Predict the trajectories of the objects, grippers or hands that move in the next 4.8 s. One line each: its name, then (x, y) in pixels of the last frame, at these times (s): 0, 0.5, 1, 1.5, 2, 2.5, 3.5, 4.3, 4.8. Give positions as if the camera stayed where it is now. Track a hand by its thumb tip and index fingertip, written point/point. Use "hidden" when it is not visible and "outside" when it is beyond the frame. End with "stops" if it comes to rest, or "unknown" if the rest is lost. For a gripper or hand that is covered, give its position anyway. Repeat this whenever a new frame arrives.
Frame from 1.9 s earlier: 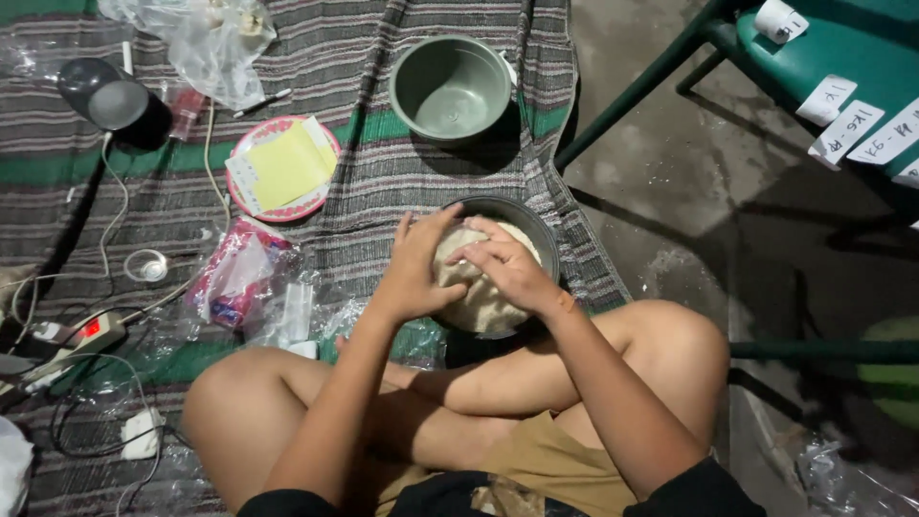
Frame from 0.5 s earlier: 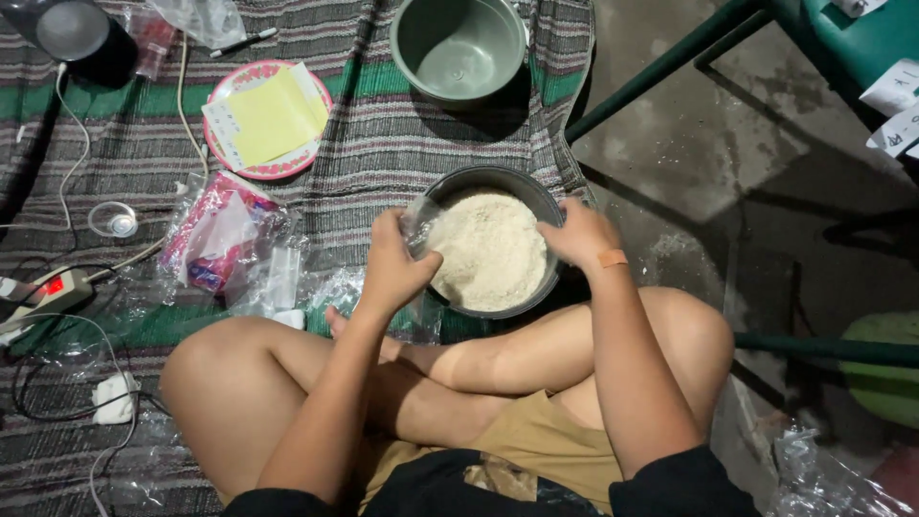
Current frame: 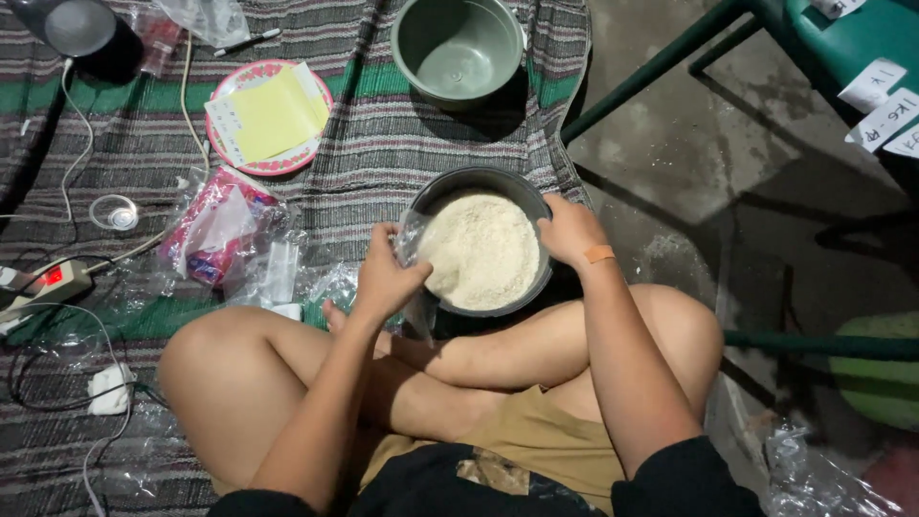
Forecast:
dark pot of rice: (478, 241) (476, 261) (450, 265) stops
small clear zip bag: (412, 244) (408, 244) (445, 240) (423, 264) (445, 263) (434, 261) (462, 265) (457, 264) (454, 260)
left hand: (424, 268)/(401, 230) (416, 277)/(391, 222) (477, 249)/(439, 192) (442, 271)/(410, 225) (441, 284)/(434, 235) (453, 283)/(422, 223) (466, 295)/(459, 231) (458, 284)/(449, 238) (459, 278)/(452, 257)
right hand: (540, 223)/(547, 202) (510, 214)/(503, 196) (451, 275)/(450, 255) (468, 277)/(467, 265) (479, 247)/(479, 242) (486, 231)/(482, 235) (496, 228)/(486, 219) (459, 240)/(448, 220) (463, 241)/(449, 215)

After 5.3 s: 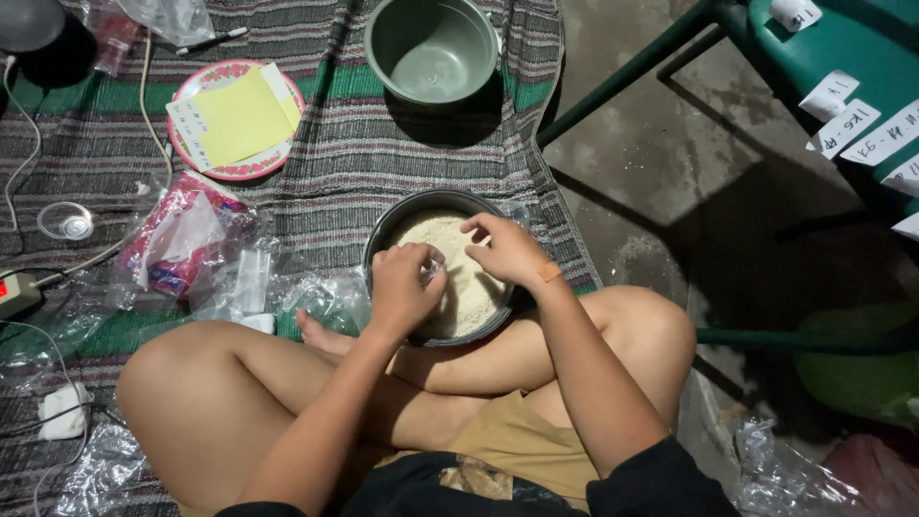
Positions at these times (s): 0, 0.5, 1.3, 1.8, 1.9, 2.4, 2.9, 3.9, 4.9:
small clear zip bag: (434, 267) (440, 260) (448, 248) (439, 237) (437, 238) (436, 250) (433, 267) (428, 256) (457, 240)
left hand: (442, 271)/(439, 265) (447, 264)/(443, 259) (465, 275)/(433, 225) (437, 252)/(430, 247) (433, 250)/(426, 251) (423, 246)/(418, 229) (425, 260)/(419, 254) (401, 234)/(403, 239) (398, 235)/(432, 259)
right hand: (468, 253)/(464, 232) (469, 252)/(467, 251) (465, 228)/(466, 224) (463, 213)/(460, 211) (464, 212)/(462, 203) (455, 229)/(453, 225) (449, 245)/(440, 251) (457, 262)/(437, 261) (464, 236)/(456, 229)

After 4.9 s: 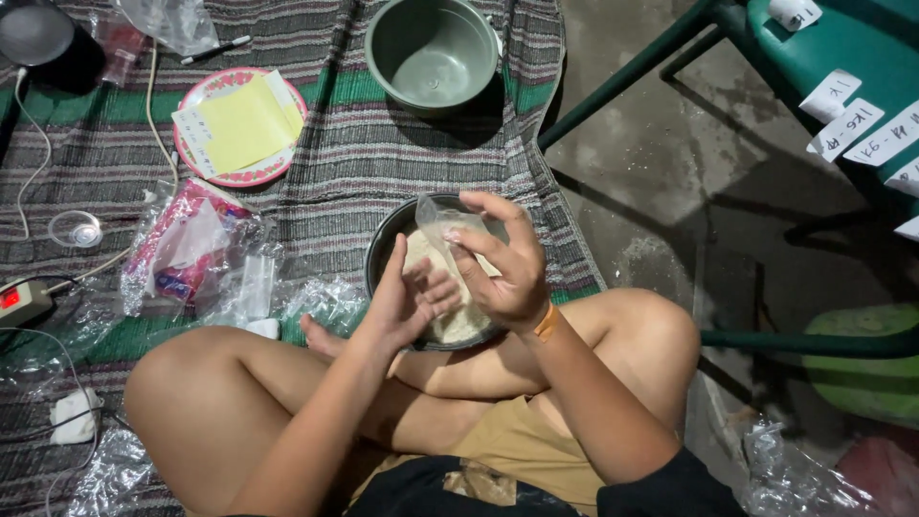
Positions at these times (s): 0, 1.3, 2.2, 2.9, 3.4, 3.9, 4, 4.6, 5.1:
small clear zip bag: (447, 244) (432, 238) (400, 204) (394, 216) stops
left hand: (395, 239)/(431, 262) (356, 234)/(356, 213) (353, 216)/(358, 224) (356, 231)/(356, 242) (353, 228)/(354, 236) (351, 232)/(357, 233) (353, 233)/(359, 234) (352, 228)/(355, 239) (353, 230)/(354, 243)
right hand: (454, 241)/(446, 234) (508, 234)/(485, 209) (459, 255)/(449, 231) (457, 254)/(454, 232) (447, 255)/(440, 238) (450, 264)/(437, 251) (442, 257)/(428, 244) (414, 282)/(407, 255) (443, 250)/(436, 231)

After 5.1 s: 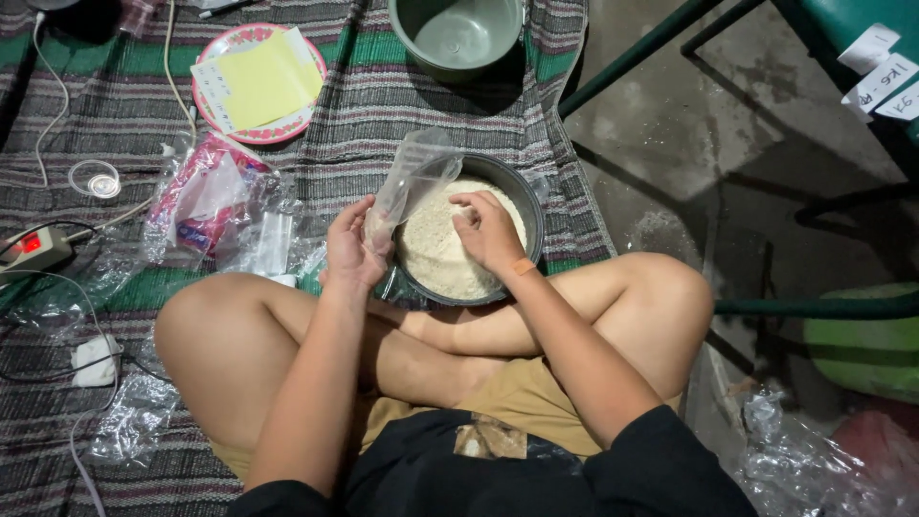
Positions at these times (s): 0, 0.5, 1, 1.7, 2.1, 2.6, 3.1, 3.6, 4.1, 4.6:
right hand: (454, 221)/(449, 202) (444, 237)/(432, 228) (441, 241)/(430, 234) (450, 252)/(464, 212) (459, 233)/(455, 218) (479, 190)/(470, 181) (428, 237)/(425, 219) (484, 195)/(460, 187) (471, 202)/(466, 182) (468, 226)/(449, 211)

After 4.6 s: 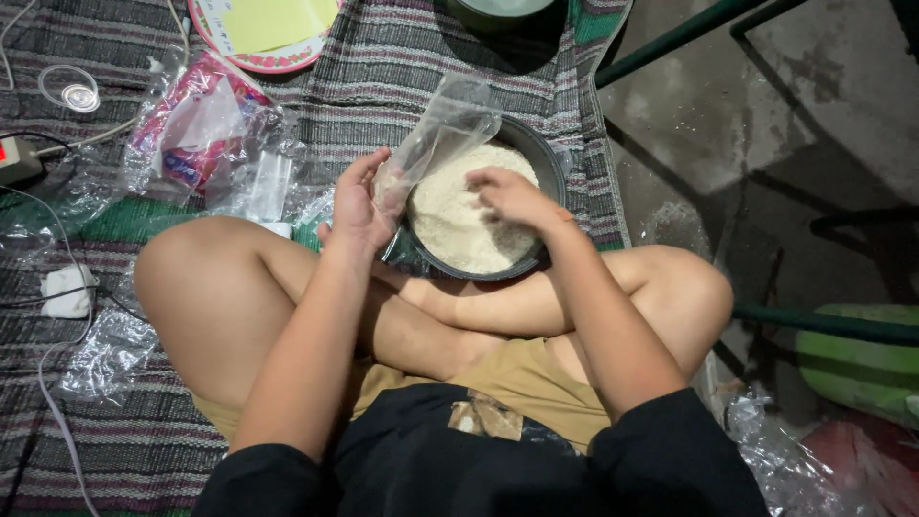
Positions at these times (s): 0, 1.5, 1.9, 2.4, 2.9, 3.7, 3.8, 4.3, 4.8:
right hand: (482, 199)/(463, 180) (477, 195)/(452, 171) (498, 167)/(480, 143) (437, 236)/(437, 212) (475, 186)/(473, 155) (474, 227)/(474, 200) stops

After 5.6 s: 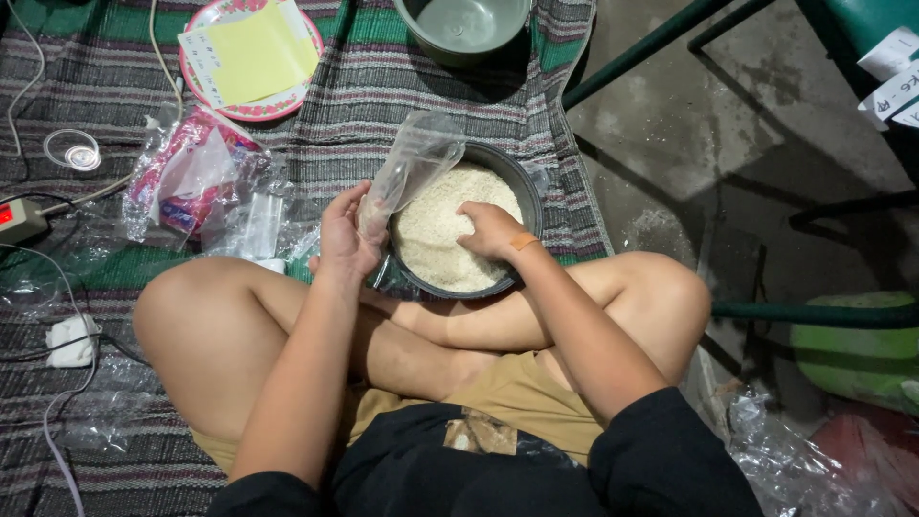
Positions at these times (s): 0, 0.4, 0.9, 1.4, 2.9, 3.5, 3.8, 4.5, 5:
right hand: (460, 240)/(459, 219) (460, 241)/(459, 223) (450, 236)/(450, 225) (444, 233)/(442, 224) (445, 229)/(445, 219) (437, 242)/(443, 203) (436, 252)/(448, 210) (455, 242)/(449, 217) (460, 238)/(450, 219)

